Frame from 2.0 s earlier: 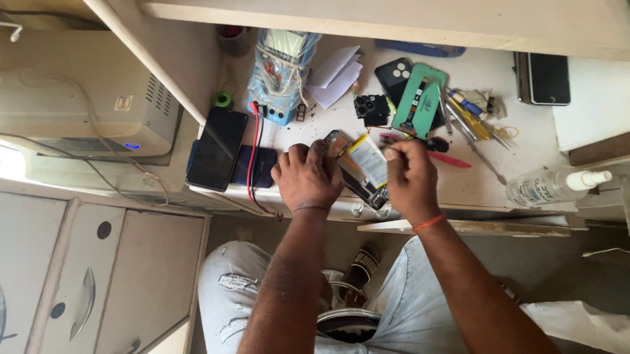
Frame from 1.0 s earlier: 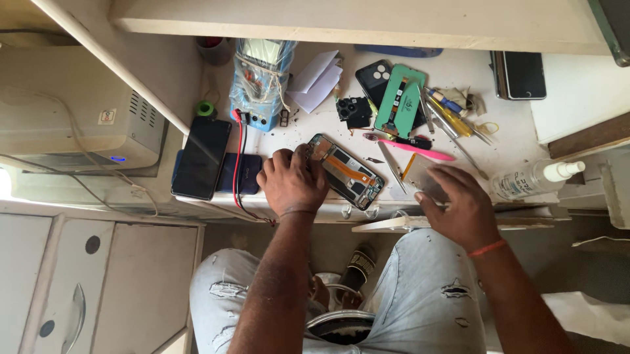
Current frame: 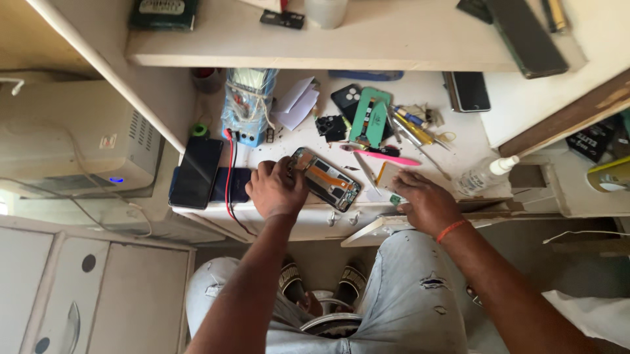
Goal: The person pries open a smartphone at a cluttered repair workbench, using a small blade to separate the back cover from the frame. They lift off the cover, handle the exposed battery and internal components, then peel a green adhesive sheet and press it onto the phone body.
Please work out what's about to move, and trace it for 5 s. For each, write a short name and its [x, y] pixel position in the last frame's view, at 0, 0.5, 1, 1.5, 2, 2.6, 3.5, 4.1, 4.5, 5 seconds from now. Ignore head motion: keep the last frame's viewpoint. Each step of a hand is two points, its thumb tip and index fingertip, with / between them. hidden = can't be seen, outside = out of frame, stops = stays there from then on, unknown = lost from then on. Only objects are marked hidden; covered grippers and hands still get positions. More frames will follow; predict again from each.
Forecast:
silver phone battery with yellow edges: [393, 178] [394, 175] [378, 168] [368, 173] [370, 169] [382, 179] [389, 167] [411, 167] stops
opened phone frame with orange flex cable: [326, 179] [316, 166] stops
left hand: [297, 171]/[290, 161] [357, 178]/[350, 167] [376, 174]/[376, 166] [365, 177]/[361, 171] [360, 166]/[361, 163] [366, 182]/[364, 182] [379, 179]/[371, 173] [307, 189]/[307, 187] [332, 194]/[312, 204] [330, 198]/[316, 205]
right hand: [401, 209]/[394, 181] [395, 187]/[404, 163] [381, 174]/[378, 167] [368, 180]/[366, 177] [370, 170]/[372, 179] [389, 169]/[380, 168] [386, 185]/[383, 175] [412, 171]/[417, 153] [376, 136]/[382, 143] [371, 132]/[384, 135]

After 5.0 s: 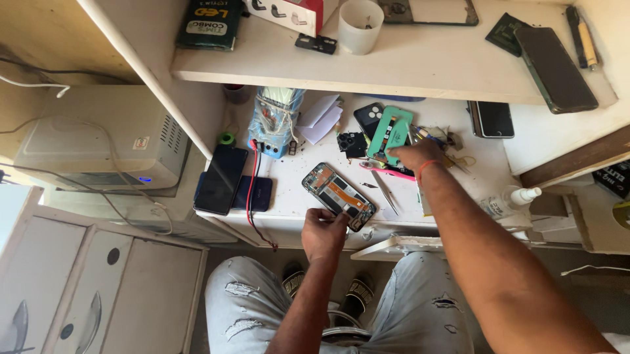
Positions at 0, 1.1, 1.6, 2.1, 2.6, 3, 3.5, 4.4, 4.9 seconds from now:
green-backed phone display panel: [390, 136] [393, 188] [372, 244] [385, 231] [392, 230] [399, 228] [387, 229] [409, 228] [376, 240]
left hand: [345, 214]/[330, 220] [383, 209]/[379, 214] [349, 198]/[344, 213] [331, 173]/[346, 185] [362, 189]/[362, 176] [359, 184]/[364, 181] [346, 185]/[342, 186] [323, 182]/[357, 198] [348, 190]/[393, 209]
right hand: [390, 150]/[403, 154] [404, 206]/[394, 194] [374, 248]/[364, 248] [389, 236]/[375, 232] [393, 239]/[382, 230] [399, 236]/[387, 225] [386, 241]/[379, 226] [415, 229]/[400, 223] [378, 217]/[388, 181]

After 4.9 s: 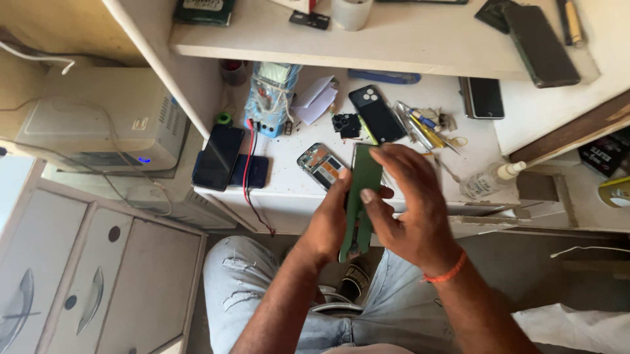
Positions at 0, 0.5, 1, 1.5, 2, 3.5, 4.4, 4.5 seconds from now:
green-backed phone display panel: [361, 202] [367, 206] [369, 209] [372, 210] [369, 207] [343, 186] [359, 173] [360, 172]
left hand: [341, 170]/[386, 190] [358, 180]/[386, 200] [362, 181]/[391, 196] [364, 184]/[395, 184] [354, 180]/[390, 185] [331, 164]/[344, 158] [350, 176]/[335, 157] [352, 179]/[333, 157]
right hand: [369, 193]/[379, 155] [370, 187]/[387, 153] [380, 188]/[398, 156] [404, 172]/[410, 163] [401, 172]/[408, 160] [354, 234]/[377, 171] [379, 208]/[374, 184] [381, 206]/[376, 184]

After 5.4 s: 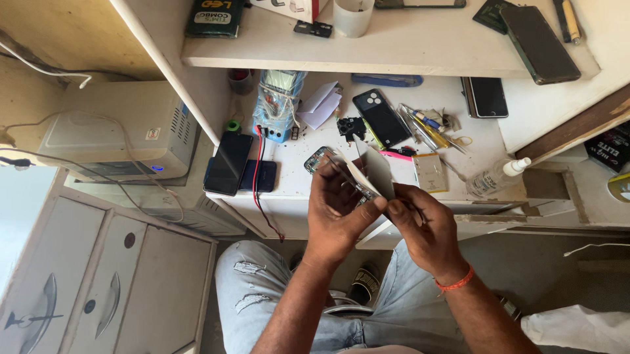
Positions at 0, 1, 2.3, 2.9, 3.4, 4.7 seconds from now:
green-backed phone display panel: [369, 179] [384, 194] [397, 195] [395, 196] [399, 196] [394, 191]
left hand: [379, 205]/[346, 162] [398, 227]/[367, 170] [404, 232]/[372, 171] [398, 231]/[371, 171] [401, 235]/[373, 174] [379, 234]/[355, 171]
right hand: [395, 205]/[387, 188] [406, 201]/[401, 174] [437, 198]/[427, 177] [415, 205]/[411, 185] [426, 203]/[418, 186] [465, 175]/[454, 160]

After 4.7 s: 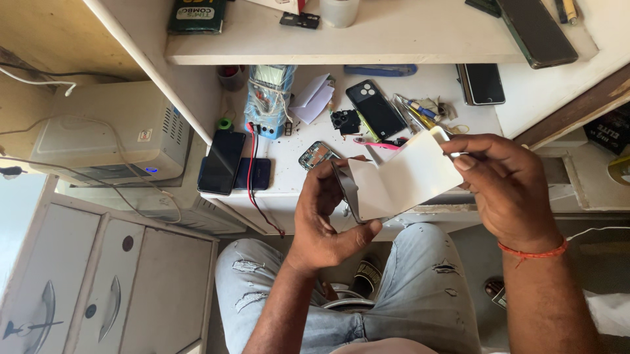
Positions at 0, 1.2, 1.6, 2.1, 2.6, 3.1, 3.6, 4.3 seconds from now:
green-backed phone display panel: [389, 183] [390, 172] [392, 171] [391, 169] [394, 162] [390, 157] stops
left hand: [375, 227]/[348, 163] [392, 218]/[350, 161] [395, 220]/[347, 161] [391, 220]/[345, 162] [391, 219]/[340, 162] [395, 206]/[338, 155] [394, 206]/[338, 154] [392, 208]/[331, 156]
right hand: [462, 163]/[450, 148] [447, 155]/[444, 128] [433, 172]/[443, 120] [445, 170]/[446, 120] [421, 180]/[478, 105] [391, 202]/[401, 148] [406, 187]/[394, 162] [400, 181]/[391, 165]

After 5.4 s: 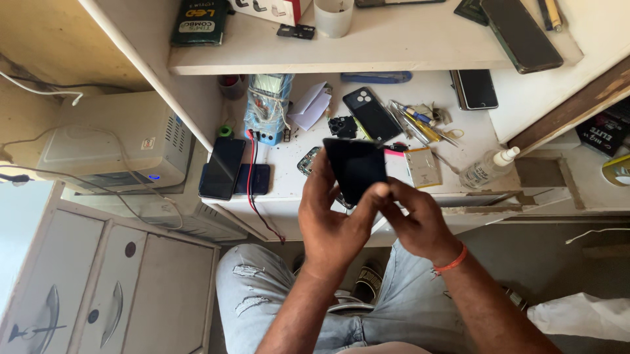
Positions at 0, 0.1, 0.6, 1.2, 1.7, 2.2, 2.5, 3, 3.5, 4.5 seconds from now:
green-backed phone display panel: [356, 171] [372, 168] [379, 185] [364, 179] [366, 185] [368, 184] [366, 183] [371, 178] [373, 175] [361, 183]
left hand: [382, 190]/[327, 151] [359, 184]/[339, 158] [375, 195]/[375, 166] [381, 185]/[355, 167] [382, 193]/[341, 162] [380, 196]/[330, 156] [384, 201]/[330, 156] [381, 202]/[331, 155] [379, 203]/[329, 156] [381, 191]/[352, 173]
right hand: [379, 201]/[372, 187] [390, 189]/[377, 176] [397, 191]/[376, 180] [385, 209]/[368, 184] [392, 216]/[370, 188] [385, 221]/[375, 179] [382, 220]/[377, 178] [395, 208]/[377, 174] [401, 204]/[379, 173] [397, 206]/[371, 188]

